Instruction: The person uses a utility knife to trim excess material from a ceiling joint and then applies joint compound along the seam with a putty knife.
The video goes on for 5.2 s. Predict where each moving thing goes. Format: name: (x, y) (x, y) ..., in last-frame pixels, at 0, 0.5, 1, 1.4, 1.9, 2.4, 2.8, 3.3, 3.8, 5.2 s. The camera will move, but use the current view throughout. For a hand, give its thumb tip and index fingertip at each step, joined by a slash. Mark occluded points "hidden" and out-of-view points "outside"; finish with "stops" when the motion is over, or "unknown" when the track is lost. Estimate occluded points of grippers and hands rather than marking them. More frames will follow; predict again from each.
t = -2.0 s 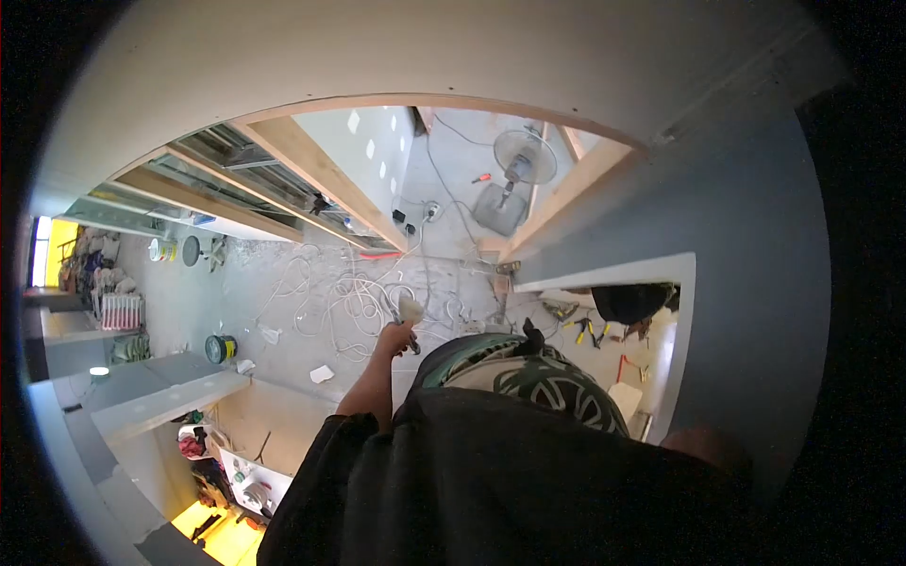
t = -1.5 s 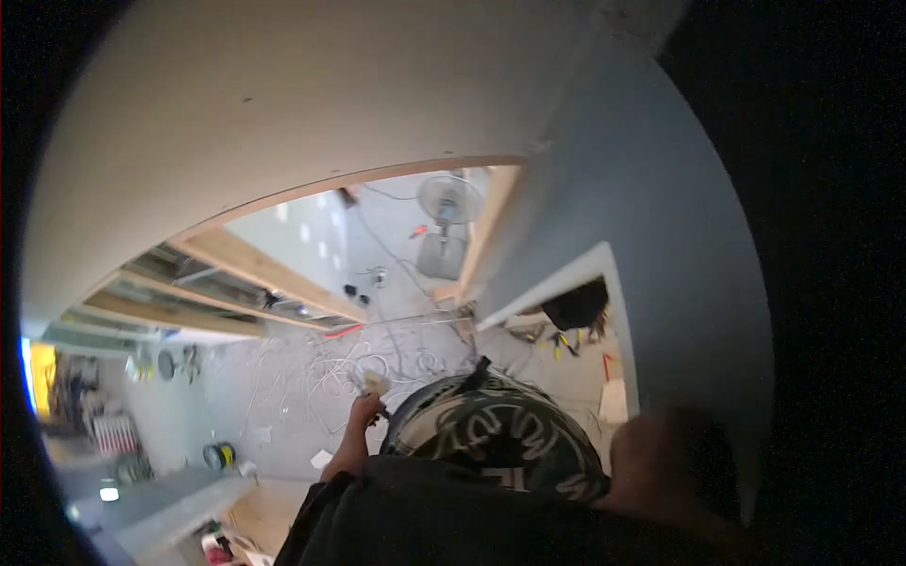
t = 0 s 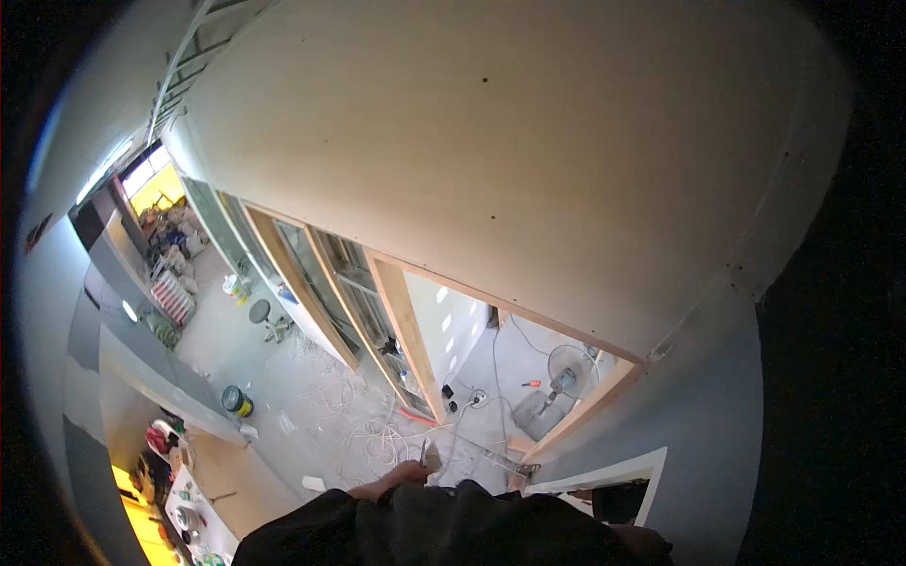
wide putty knife with black and yellow handle: (430, 461) (436, 479) (446, 473) (443, 456) (544, 376) (590, 333) (554, 344) (629, 356) (698, 369) (579, 416)
dark snap-off utility knife: (422, 460) (423, 479) (433, 470) (433, 451) (503, 395) (535, 389) (502, 401) (557, 396) (614, 340) (787, 37)
left hand: (435, 472)/(423, 480) (444, 490)/(434, 495) (443, 490)/(449, 484) (448, 458)/(447, 457) (520, 402)/(517, 404) (582, 384)/(573, 399) (535, 395)/(535, 401) (584, 401)/(585, 418) (635, 343)/(626, 359) unknown
right hand: (557, 483)/(554, 480) (569, 485)/(566, 481) (620, 433)/(613, 424) (644, 416)/(636, 406) (630, 438)/(635, 439) (720, 406)/(714, 390) unknown

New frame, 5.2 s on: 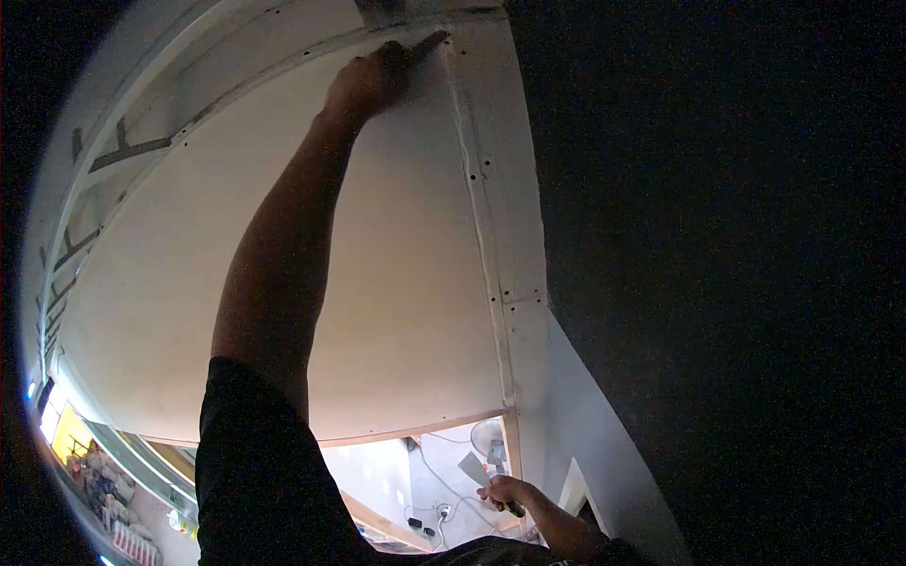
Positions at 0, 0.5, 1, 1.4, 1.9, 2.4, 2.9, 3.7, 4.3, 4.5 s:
dark snap-off utility knife: (411, 57) (406, 66) (408, 67) (407, 74) (429, 118) (416, 80) (414, 85) (412, 90) (421, 102) (414, 95)
left hand: (398, 65)/(436, 35) (393, 74)/(418, 53) (401, 84)/(407, 68) (398, 85)/(430, 54) (418, 122)/(422, 107) (408, 94)/(396, 85) (408, 96)/(404, 88) (406, 100)/(417, 85) (420, 112)/(406, 110) (416, 101)/(400, 105)
right hand: (475, 491)/(483, 499) (476, 489)/(485, 498) (483, 492)/(492, 500) (485, 491)/(495, 499) (485, 490)/(495, 499) (485, 496)/(495, 503) stops

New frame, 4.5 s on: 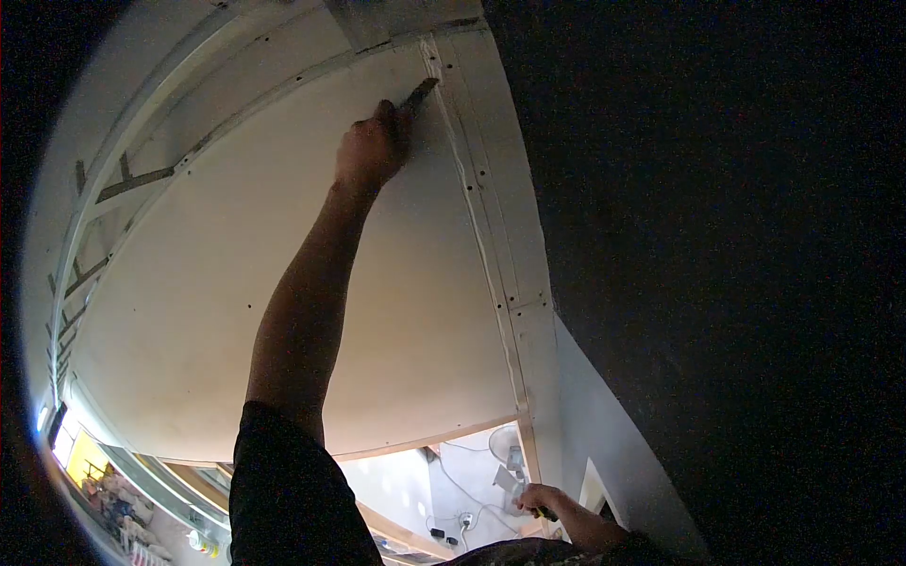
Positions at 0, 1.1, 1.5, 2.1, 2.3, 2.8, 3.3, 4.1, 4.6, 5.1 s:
dark snap-off utility knife: (405, 109) (405, 116) (409, 109) (412, 130) (403, 118) (414, 125) (409, 121) (426, 151) (420, 125) (422, 142)
left hand: (407, 115)/(391, 120) (407, 133)/(400, 119) (406, 119)/(397, 114) (400, 140)/(392, 133) (402, 127)/(391, 125) (415, 133)/(399, 132) (404, 134)/(391, 132) (421, 156)/(406, 154) (414, 139)/(403, 135) (420, 154)/(411, 153)

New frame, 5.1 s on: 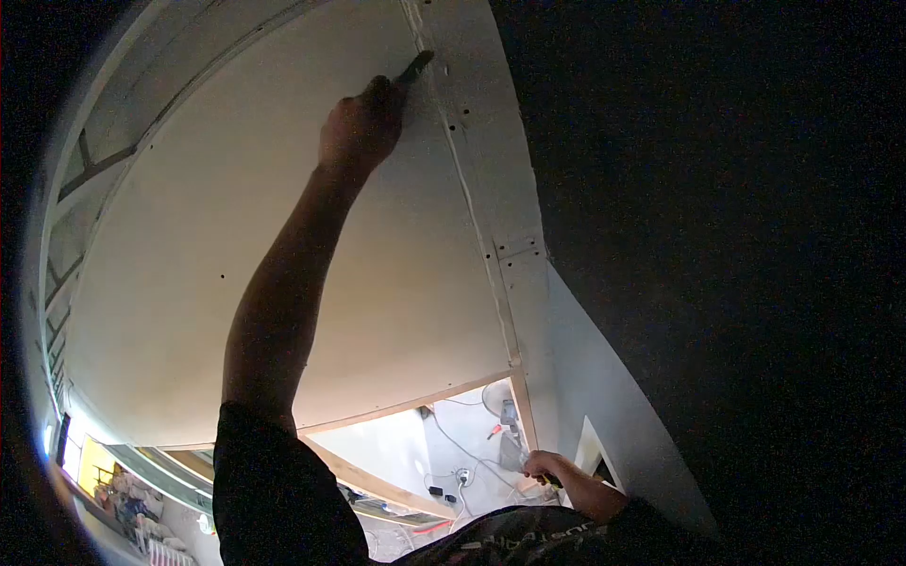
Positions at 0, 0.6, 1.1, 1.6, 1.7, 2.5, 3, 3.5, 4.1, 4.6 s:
dark snap-off utility knife: (399, 83) (401, 100) (403, 86) (407, 103) (408, 107) (426, 136) (406, 106) (409, 108) (410, 114) (406, 120)
left hand: (397, 96)/(387, 96) (404, 112)/(387, 114) (405, 97)/(386, 97) (406, 114)/(393, 116) (405, 115)/(391, 118) (419, 143)/(406, 141) (409, 113)/(392, 117) (409, 116)/(393, 121) (414, 125)/(399, 128) (409, 131)/(394, 131)

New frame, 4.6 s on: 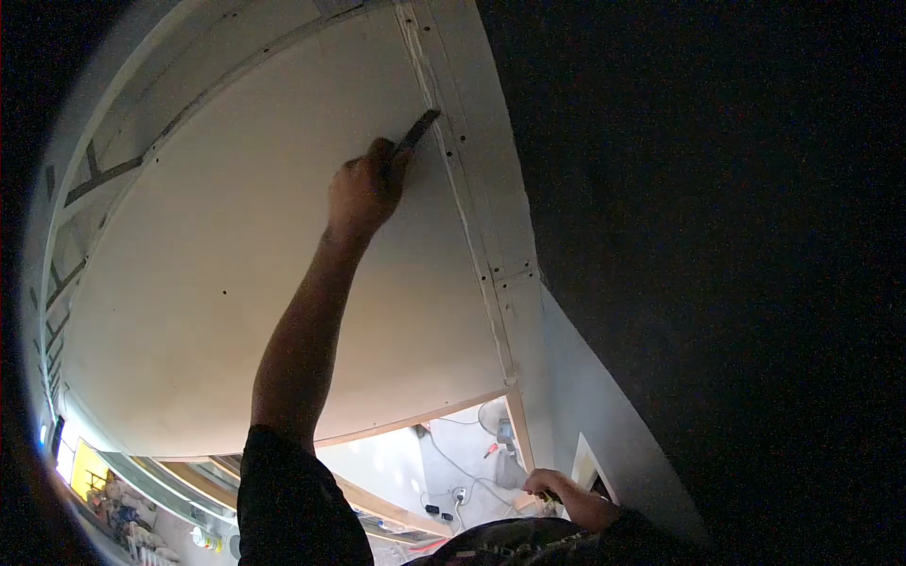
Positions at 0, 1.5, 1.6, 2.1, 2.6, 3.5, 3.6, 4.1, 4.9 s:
dark snap-off utility knife: (405, 146) (420, 170) (417, 169) (410, 146) (419, 166) (404, 142) (407, 142) (417, 183) (403, 146)
left hand: (408, 157)/(393, 156) (420, 185)/(405, 187) (416, 180)/(400, 181) (411, 159)/(395, 159) (417, 182)/(402, 180) (401, 154)/(391, 148) (404, 155)/(393, 147) (411, 196)/(410, 184) (404, 156)/(402, 140)

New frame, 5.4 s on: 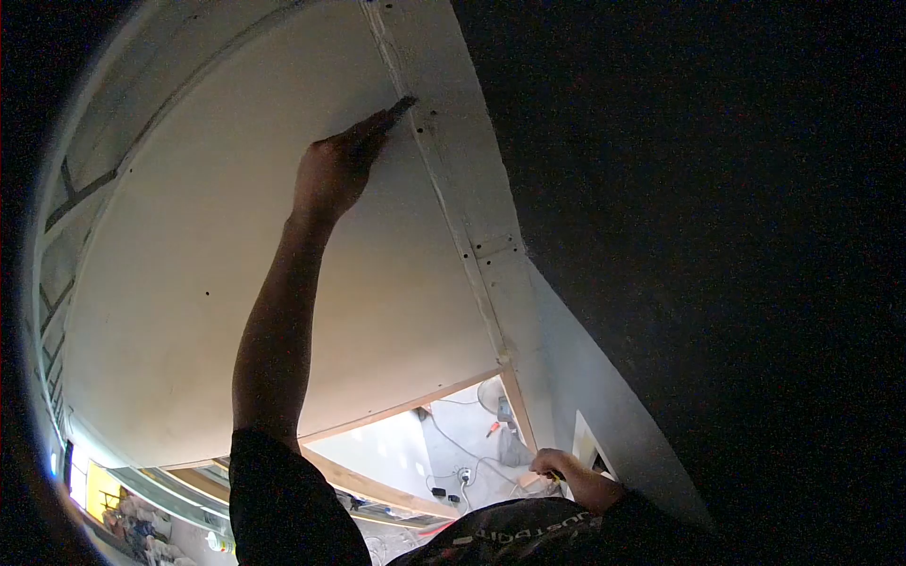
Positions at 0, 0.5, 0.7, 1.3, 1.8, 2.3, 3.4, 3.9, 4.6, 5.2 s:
dark snap-off utility knife: (379, 126) (373, 121) (379, 134) (386, 145) (391, 160) (392, 150) (336, 78) (347, 63) (350, 69) (353, 77)
left hand: (383, 136)/(393, 111) (378, 141)/(393, 106) (381, 150)/(392, 119) (386, 159)/(401, 128) (389, 168)/(406, 143) (387, 165)/(393, 140) (332, 88)/(332, 75) (340, 68)/(342, 57) (349, 77)/(359, 56) (349, 85)/(359, 67)

